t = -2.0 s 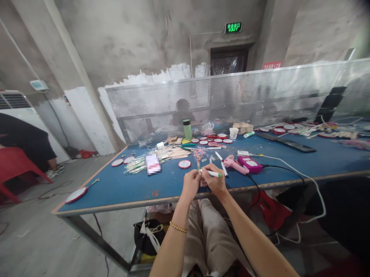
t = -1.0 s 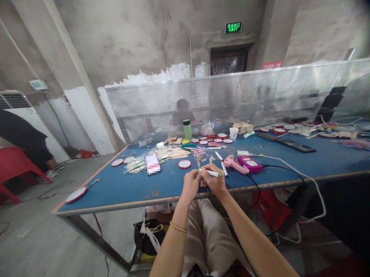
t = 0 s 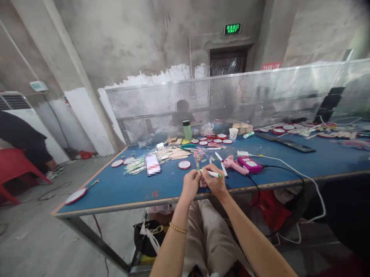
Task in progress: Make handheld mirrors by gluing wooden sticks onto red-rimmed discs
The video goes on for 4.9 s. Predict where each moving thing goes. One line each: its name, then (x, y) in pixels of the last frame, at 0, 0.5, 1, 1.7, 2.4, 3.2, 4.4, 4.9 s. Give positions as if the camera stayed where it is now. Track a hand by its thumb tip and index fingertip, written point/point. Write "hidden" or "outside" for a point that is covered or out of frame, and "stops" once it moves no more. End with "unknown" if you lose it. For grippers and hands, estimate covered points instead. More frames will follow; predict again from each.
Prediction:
white marker with green end: (212, 174) (213, 174) (226, 166) (214, 162) stops
left hand: (203, 174)/(200, 179) (203, 173)/(201, 178) (205, 172)/(203, 174) (204, 171)/(203, 171) (204, 172)/(203, 174) stops
right hand: (204, 169)/(204, 174) (206, 168)/(205, 174) (212, 161)/(211, 161) (215, 163)/(214, 164) (214, 156)/(214, 157) (218, 147)/(216, 148) (225, 179)/(227, 183) (224, 180)/(225, 182)

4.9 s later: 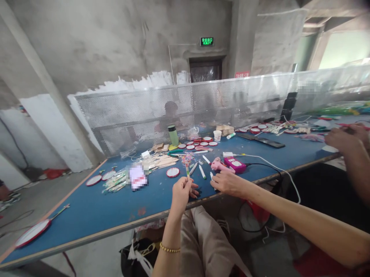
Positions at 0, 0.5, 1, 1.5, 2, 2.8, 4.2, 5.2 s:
white marker with black end: (213, 178) (215, 168) (202, 177) stops
right hand: (214, 184)/(216, 186) (210, 163)/(204, 166) (192, 173)/(192, 176) (195, 174)/(194, 178) stops

